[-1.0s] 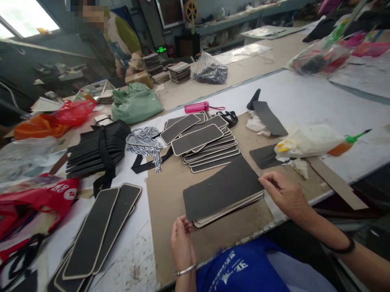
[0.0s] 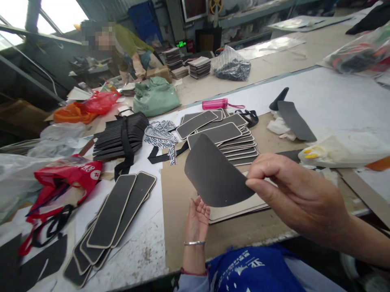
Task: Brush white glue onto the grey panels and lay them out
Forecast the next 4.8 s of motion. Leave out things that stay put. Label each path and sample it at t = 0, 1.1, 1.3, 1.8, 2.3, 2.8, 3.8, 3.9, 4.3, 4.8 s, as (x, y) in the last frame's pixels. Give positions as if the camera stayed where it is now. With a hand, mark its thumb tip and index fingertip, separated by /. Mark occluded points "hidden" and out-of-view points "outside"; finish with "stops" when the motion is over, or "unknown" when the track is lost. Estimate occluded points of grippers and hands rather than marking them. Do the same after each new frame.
dark grey rounded panel: (216, 173) (238, 193) (236, 193) (240, 191) stops
left hand: (193, 196)/(199, 199) (214, 213)/(209, 219) (214, 212)/(209, 219) (214, 209)/(210, 219) (213, 209)/(210, 218) (215, 210)/(209, 219) (216, 209)/(210, 218) (216, 209)/(210, 218) (213, 209)/(211, 218) (211, 212)/(210, 220)
right hand: (251, 179)/(251, 186) (279, 187)/(279, 192) (278, 187)/(279, 193) (276, 187)/(279, 193) (276, 188)/(280, 192) (278, 187)/(281, 193) (277, 186)/(281, 192) (277, 186)/(280, 192) stops

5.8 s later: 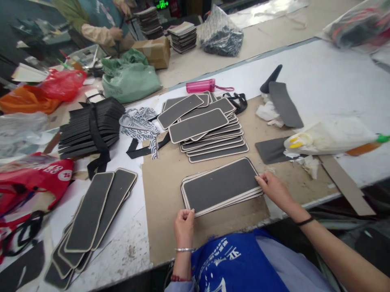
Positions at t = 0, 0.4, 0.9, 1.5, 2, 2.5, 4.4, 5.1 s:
left hand: (195, 207)/(192, 215) (198, 202)/(191, 198) (214, 189)/(207, 176) (215, 190)/(208, 176) (218, 191)/(208, 174) (216, 195)/(208, 174) (180, 203)/(181, 196) (189, 207)/(187, 204)
right hand: (257, 178)/(262, 182) (258, 178)/(261, 183) (258, 178)/(262, 183) (251, 174)/(254, 168) (223, 180)/(221, 165) (226, 178)/(221, 165) (266, 176)/(264, 177) (258, 183)/(257, 178)

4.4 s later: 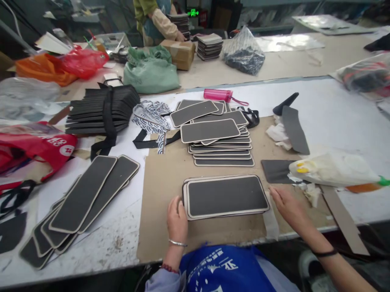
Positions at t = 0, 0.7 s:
left hand: (180, 203)/(181, 196) (190, 209)/(187, 206)
right hand: (270, 194)/(267, 194) (260, 199)/(259, 195)

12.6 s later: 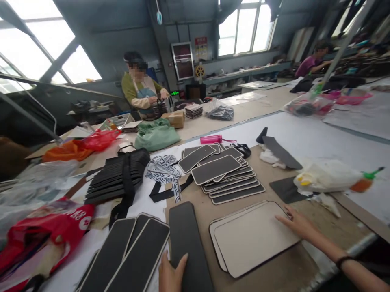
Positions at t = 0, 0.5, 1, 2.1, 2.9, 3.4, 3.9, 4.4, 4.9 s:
stack of plain dark grey panels: (188, 247) (177, 217) stops

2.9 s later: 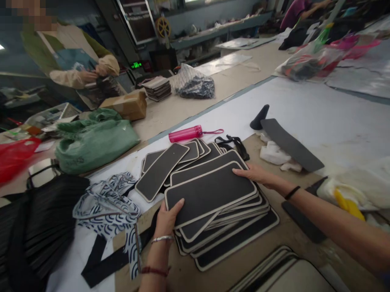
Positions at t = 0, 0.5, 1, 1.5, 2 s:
stack of beige-edged grey panels: (214, 203) (215, 210) (217, 215) (216, 219) (216, 220)
left hand: (183, 199)/(176, 195) (181, 204)/(176, 209) (186, 215)/(177, 210) unknown
right hand: (233, 170)/(233, 173) (235, 182)/(237, 180) (240, 194)/(242, 180) (259, 213)/(256, 184) (254, 216)/(249, 183)

